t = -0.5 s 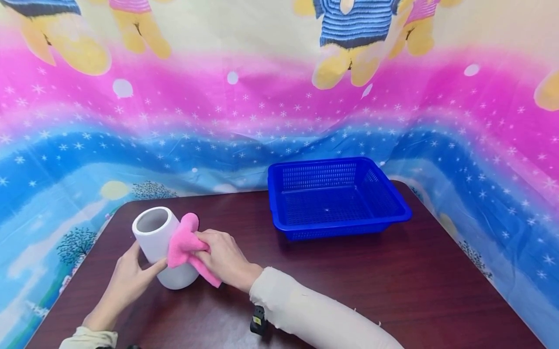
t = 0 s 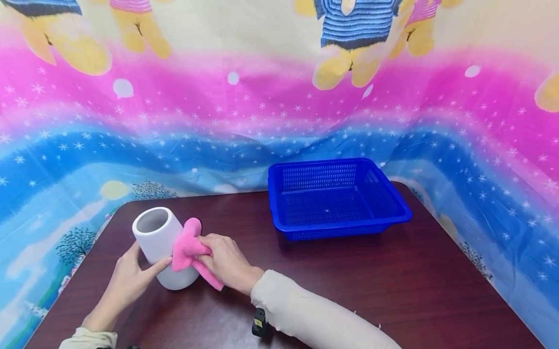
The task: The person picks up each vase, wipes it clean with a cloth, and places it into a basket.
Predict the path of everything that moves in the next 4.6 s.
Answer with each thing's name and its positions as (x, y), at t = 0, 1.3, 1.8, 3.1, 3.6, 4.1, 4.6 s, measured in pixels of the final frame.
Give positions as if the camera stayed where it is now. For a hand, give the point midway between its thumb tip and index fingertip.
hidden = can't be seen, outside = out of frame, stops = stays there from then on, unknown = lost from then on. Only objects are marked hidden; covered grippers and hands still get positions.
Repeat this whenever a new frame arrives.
pink cloth: (189, 248) (194, 256) (196, 257) (201, 265) (201, 264) (199, 263) (197, 260)
right hand: (195, 253) (202, 264) (204, 267) (209, 275) (209, 273) (207, 269) (207, 267)

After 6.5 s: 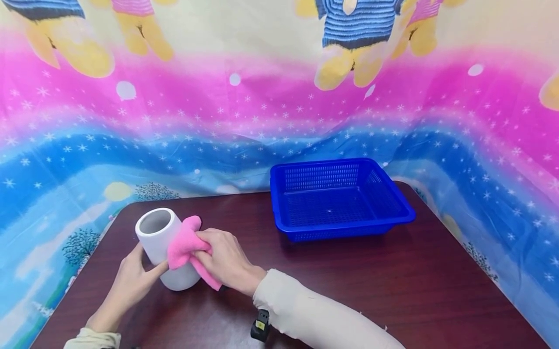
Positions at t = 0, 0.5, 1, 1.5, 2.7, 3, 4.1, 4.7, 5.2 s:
pink cloth: (185, 245) (183, 240) (177, 236) (178, 237) (182, 239) (186, 243) (193, 249) (197, 256) (200, 260)
right hand: (194, 250) (190, 245) (185, 242) (186, 246) (192, 248) (192, 249) (197, 254) (205, 264) (212, 270)

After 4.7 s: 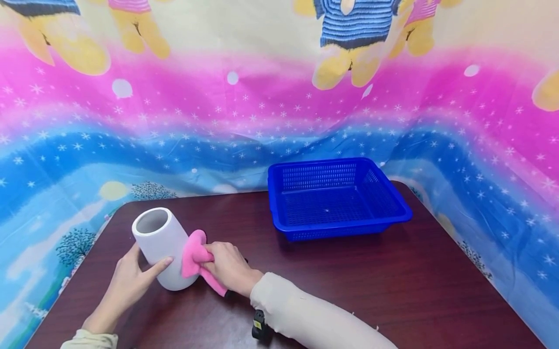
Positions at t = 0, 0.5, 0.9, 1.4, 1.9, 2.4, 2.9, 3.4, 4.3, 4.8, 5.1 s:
pink cloth: (195, 256) (198, 260) (200, 265) (200, 266) (200, 266) (199, 266) (197, 264) (193, 261) (190, 258) stops
right hand: (202, 264) (209, 269) (212, 273) (213, 274) (214, 273) (214, 271) (211, 270) (208, 269) (202, 266) stops

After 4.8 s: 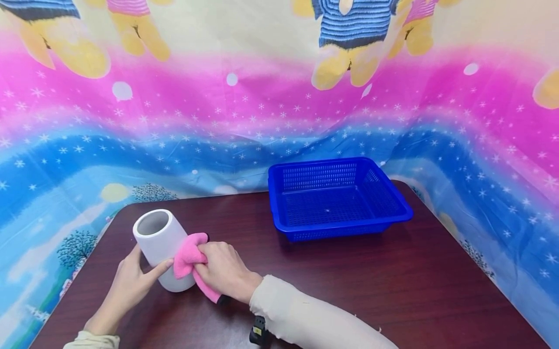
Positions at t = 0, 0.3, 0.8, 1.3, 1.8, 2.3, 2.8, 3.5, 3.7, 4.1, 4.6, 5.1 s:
pink cloth: (189, 257) (188, 256) (184, 248) (178, 241) (176, 238) (178, 239) (179, 240) (181, 240) (181, 242) (186, 244) (193, 252) (199, 258)
right hand: (202, 265) (201, 263) (196, 256) (192, 250) (187, 247) (189, 247) (190, 248) (192, 250) (192, 250) (196, 252) (202, 261) (210, 266)

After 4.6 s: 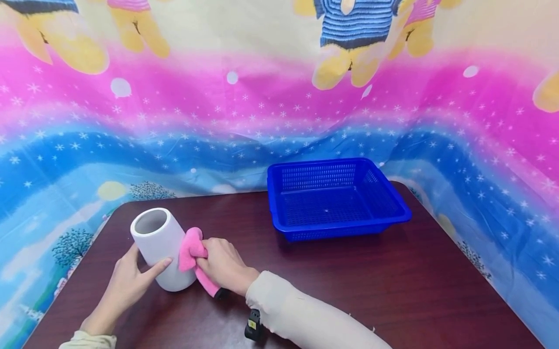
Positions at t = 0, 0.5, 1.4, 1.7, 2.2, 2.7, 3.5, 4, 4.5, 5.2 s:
pink cloth: (191, 252) (197, 258) (202, 264) (201, 264) (200, 265) (197, 261) (186, 250) (178, 242) stops
right hand: (200, 260) (208, 266) (214, 272) (214, 272) (211, 265) (209, 263) (196, 251) (189, 246) stops

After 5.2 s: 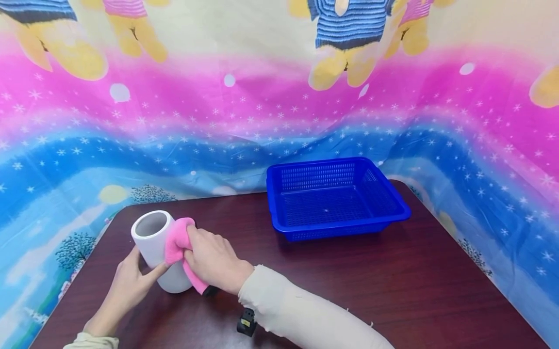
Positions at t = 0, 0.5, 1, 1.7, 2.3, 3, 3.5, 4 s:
pink cloth: (178, 243) (179, 245) (190, 254) (198, 266) stops
right hand: (190, 249) (190, 250) (199, 259) (208, 270) stops

